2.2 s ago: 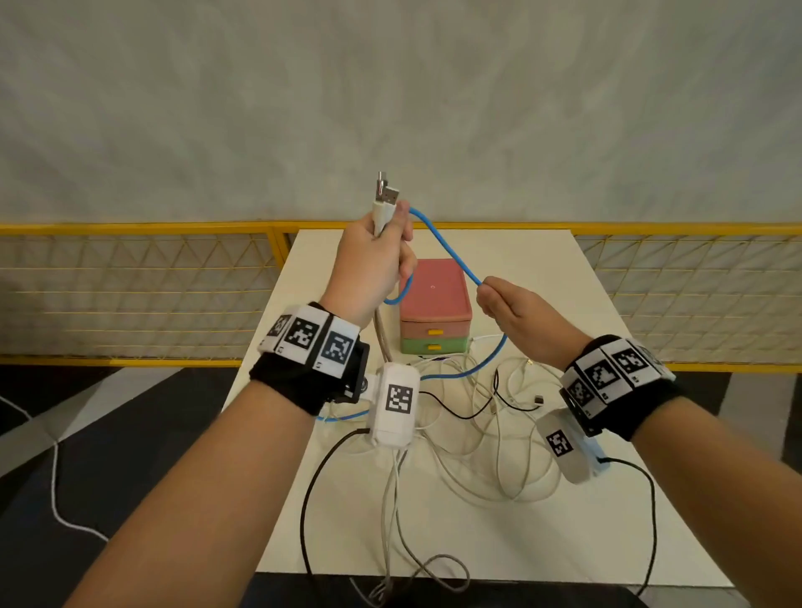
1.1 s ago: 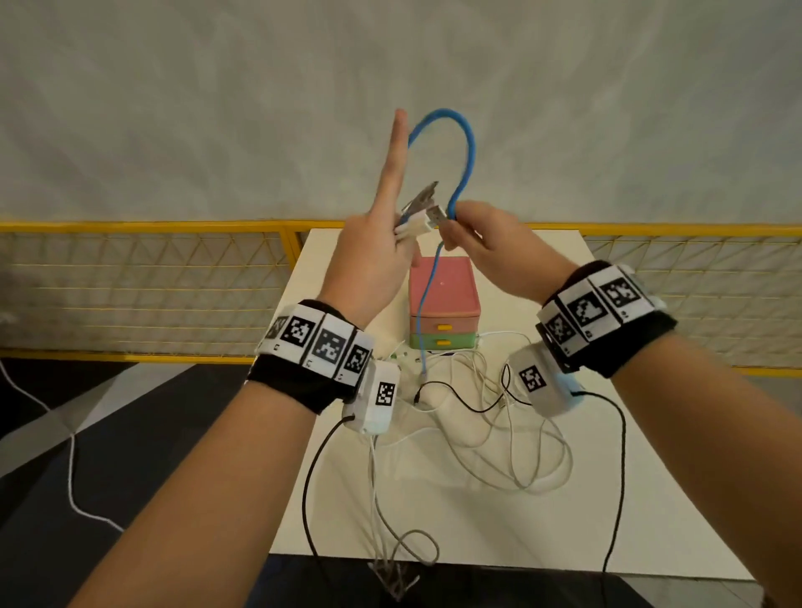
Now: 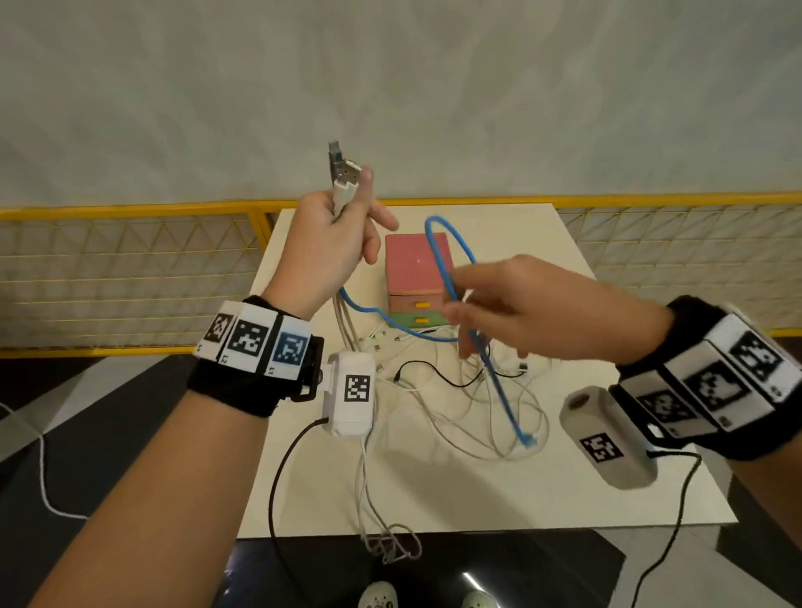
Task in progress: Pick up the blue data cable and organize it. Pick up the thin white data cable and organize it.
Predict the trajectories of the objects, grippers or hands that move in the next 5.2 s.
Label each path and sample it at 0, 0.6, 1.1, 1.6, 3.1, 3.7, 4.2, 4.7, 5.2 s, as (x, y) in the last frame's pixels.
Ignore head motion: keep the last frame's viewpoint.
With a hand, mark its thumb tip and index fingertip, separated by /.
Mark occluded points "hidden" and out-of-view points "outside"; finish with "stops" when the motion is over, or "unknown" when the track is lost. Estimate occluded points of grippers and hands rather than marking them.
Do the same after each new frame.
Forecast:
bundle of data cables: (345, 313) (437, 359) (483, 387) (521, 403) (389, 373) (418, 351) (411, 373) (408, 331) (416, 328)
blue data cable: (441, 263) (480, 424) (519, 440) (539, 445) (460, 419) (458, 424) (448, 439) (468, 404) (470, 405)
white data cable: (482, 420) (482, 420) (482, 420) (482, 420) (487, 407) (473, 369) (474, 365) (439, 331) (438, 317)
left hand: (365, 165)/(395, 222) (488, 213)/(546, 259) (448, 195)/(461, 247) (533, 230)/(549, 289) (407, 257)/(425, 300) (444, 249)/(464, 268) (475, 286)/(486, 317) (402, 214)/(438, 227) (429, 220)/(441, 250)
right hand: (442, 302)/(446, 313) (430, 316)/(419, 312) (451, 310)/(438, 338) (480, 297)/(486, 327) (480, 382)/(492, 392) (457, 329)/(452, 340) (475, 245)/(462, 242) (441, 339)/(436, 328) (439, 323)/(429, 336)

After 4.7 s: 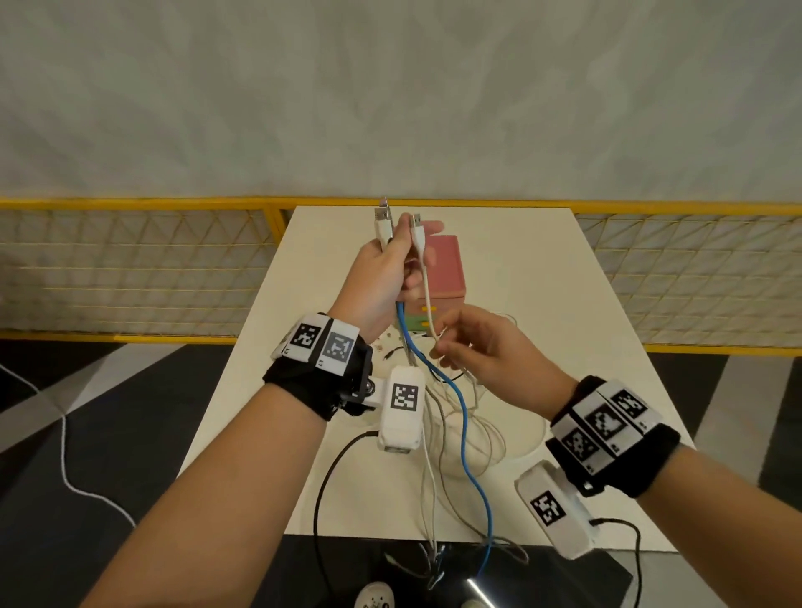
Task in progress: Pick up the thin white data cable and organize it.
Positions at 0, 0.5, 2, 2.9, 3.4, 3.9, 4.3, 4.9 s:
bundle of data cables: (406, 336) (412, 334) (355, 334) (367, 346) (367, 339) (401, 354) (457, 385) (476, 425)
blue data cable: (464, 414) (463, 415) (409, 429) (407, 433) (416, 437) (438, 458) (458, 470) (501, 495)
white data cable: (435, 338) (434, 324) (460, 302) (493, 292) (492, 295) (465, 465) (528, 488) (476, 512)
left hand: (404, 217)/(441, 231) (431, 224)/(442, 255) (378, 191)/(378, 161) (407, 258)/(438, 195) (435, 222)/(440, 244) (473, 205)/(488, 281) (534, 249)/(584, 288) (504, 212)/(493, 271)
right hand: (439, 345)/(434, 335) (437, 330)/(426, 342) (465, 321)/(469, 345) (508, 293)/(500, 313) (515, 266)/(498, 274) (482, 438)/(471, 440) (468, 334)/(451, 330) (456, 322)/(449, 353)

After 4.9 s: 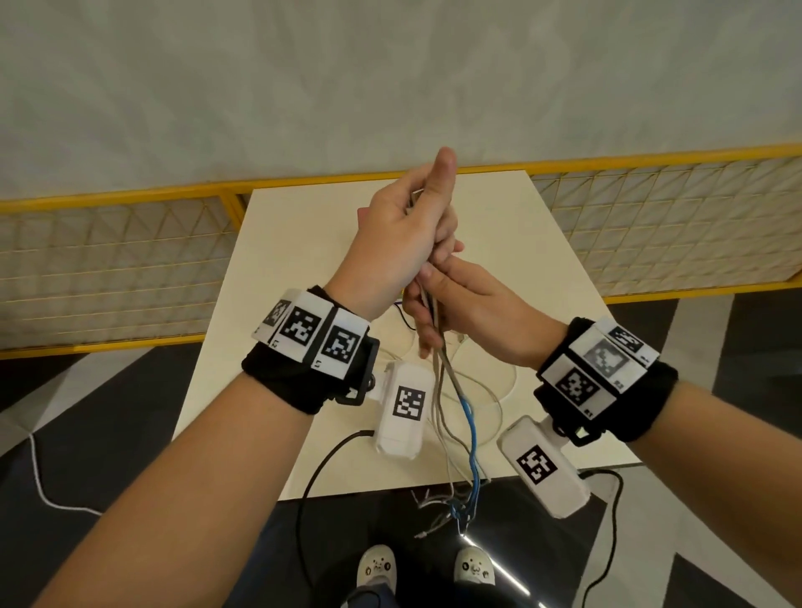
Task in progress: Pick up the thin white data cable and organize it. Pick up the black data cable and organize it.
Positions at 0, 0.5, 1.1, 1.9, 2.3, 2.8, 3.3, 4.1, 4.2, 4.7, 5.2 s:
bundle of data cables: (442, 357) (446, 345) (388, 286) (336, 333) (357, 326) (407, 309) (389, 261) (378, 298) (377, 293) (361, 290) (358, 287)
blue data cable: (469, 414) (470, 392) (421, 370) (371, 439) (376, 434) (401, 418) (393, 385) (375, 402) (379, 403) (372, 400) (367, 400)
thin white data cable: (482, 401) (482, 401) (482, 401) (430, 383) (440, 349) (452, 307) (443, 284) (457, 209) (439, 182) (445, 179) (417, 168)
black data cable: (428, 301) (428, 301) (428, 301) (428, 301) (426, 262) (469, 318) stops
left hand: (448, 156)/(443, 212) (452, 190)/(461, 216) (350, 118)/(356, 174) (343, 218)/(334, 258) (378, 211)/(405, 237) (447, 202)/(462, 201) (383, 136)/(386, 178) (429, 183)/(433, 237) (412, 176)/(428, 223) (372, 149)/(390, 165) (416, 166)/(420, 213)
right hand: (416, 268)/(412, 296) (409, 257)/(413, 281) (391, 314)/(394, 333) (457, 333)/(457, 334) (441, 257)/(434, 253) (448, 211)/(467, 190) (428, 258)/(431, 280) (434, 188)/(436, 206) (439, 187)/(438, 196) (453, 193)/(448, 209) (415, 177)/(412, 180)

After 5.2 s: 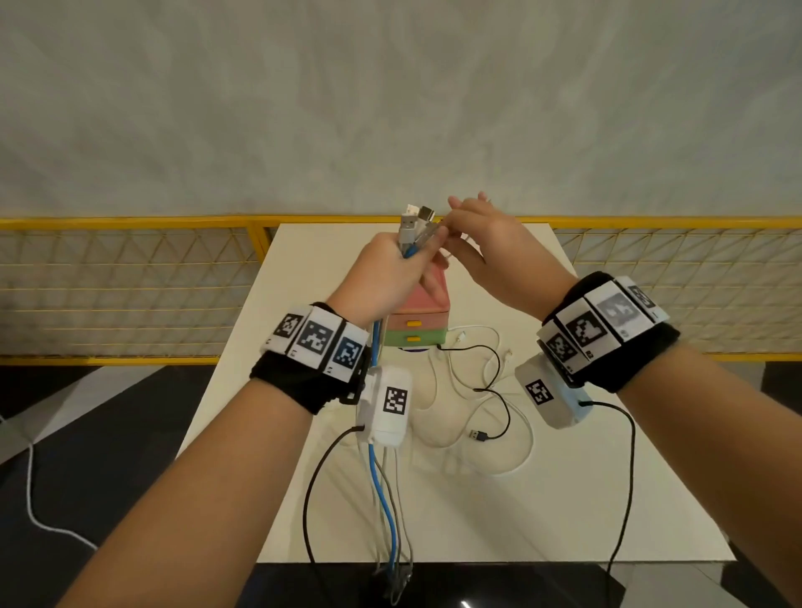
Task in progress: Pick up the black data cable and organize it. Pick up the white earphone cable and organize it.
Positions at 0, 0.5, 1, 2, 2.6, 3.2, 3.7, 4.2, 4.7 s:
bundle of data cables: (376, 345) (333, 339) (347, 346) (403, 392) (429, 417) (431, 407) (371, 359) (373, 385) (395, 396)
blue data cable: (375, 470) (325, 446) (341, 452) (397, 415) (417, 472) (420, 467) (381, 495) (370, 515) (380, 520)
thin white data cable: (449, 238) (440, 232) (452, 226) (437, 474) (446, 487) (444, 482) hidden hidden hidden
black data cable: (489, 385) (489, 385) (489, 385) (489, 385) (489, 385) (489, 385) (489, 385) (489, 367) (451, 352)
left hand: (445, 229)/(445, 273) (389, 192)/(387, 158) (381, 175)/(389, 214) (444, 255)/(496, 280) (465, 257)/(467, 273) (433, 255)/(433, 324) (386, 224)/(357, 266) (396, 281)/(376, 314) (433, 298)/(428, 328)
right hand: (443, 238)/(439, 239) (452, 235)/(449, 257) (467, 230)/(456, 246) (393, 353)/(391, 342) (411, 325)/(411, 357) (407, 334)/(408, 361) (473, 426)/(461, 423) (467, 410)/(466, 404) (431, 319)/(447, 276)

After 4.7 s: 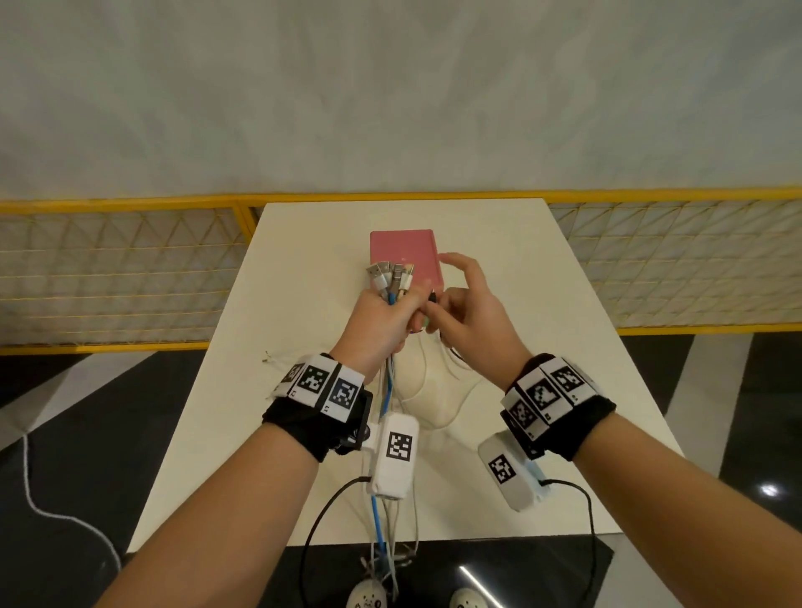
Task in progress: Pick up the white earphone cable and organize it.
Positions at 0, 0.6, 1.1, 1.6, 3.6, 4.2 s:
bundle of data cables: (388, 382) (389, 365) (351, 326) (327, 373) (327, 336) (392, 399)
blue data cable: (376, 508) (376, 504) (355, 470) (322, 489) (352, 498) (357, 509)
black data cable: (445, 338) (397, 352) (394, 350) (420, 339) (280, 543) (250, 486)
left hand: (426, 281)/(421, 312) (400, 249)/(409, 285) (313, 176)/(337, 219) (399, 268)/(392, 303) (296, 159)/(309, 240) (401, 284)/(392, 241)
right hand: (424, 302)/(440, 257) (411, 304)/(407, 316) (407, 331)/(402, 351) (420, 279)/(414, 300) (346, 418)/(342, 406) (352, 303)/(362, 335)

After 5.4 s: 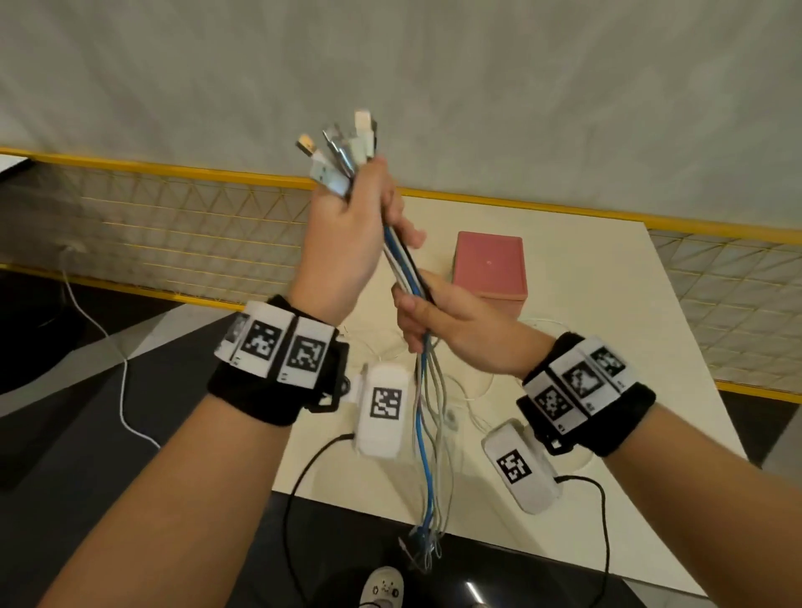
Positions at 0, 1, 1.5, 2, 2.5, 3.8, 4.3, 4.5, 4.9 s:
bundle of data cables: (424, 338) (438, 338) (466, 342) (483, 354) (476, 329) (436, 305) (431, 305) (444, 310) (412, 296)
blue data cable: (421, 432) (398, 423) (418, 417) (424, 426) (442, 415) (412, 418) (409, 424) (415, 423) (387, 400)
black data cable: (420, 282) (451, 325) (481, 330) (496, 342) (492, 317) (447, 300) hidden hidden hidden
white earphone cable: (586, 357) (586, 357) (610, 302) (657, 264) (575, 294) (606, 276) (610, 259) (609, 257) (594, 222)
left hand: (382, 166)/(389, 209) (478, 228)/(456, 259) (508, 254)/(489, 268) (544, 251)/(542, 276) (520, 200)/(512, 249) (521, 221)/(507, 251) (500, 190)/(502, 195) (542, 216)/(521, 252) (479, 149)/(480, 122)
right hand: (397, 296)/(404, 311) (551, 371)/(541, 359) (554, 372)/(568, 364) (550, 296)/(585, 292) (515, 300)/(501, 312) (548, 232)/(545, 247) (557, 229)/(552, 255) (547, 213)/(544, 234) (566, 233)/(558, 261)

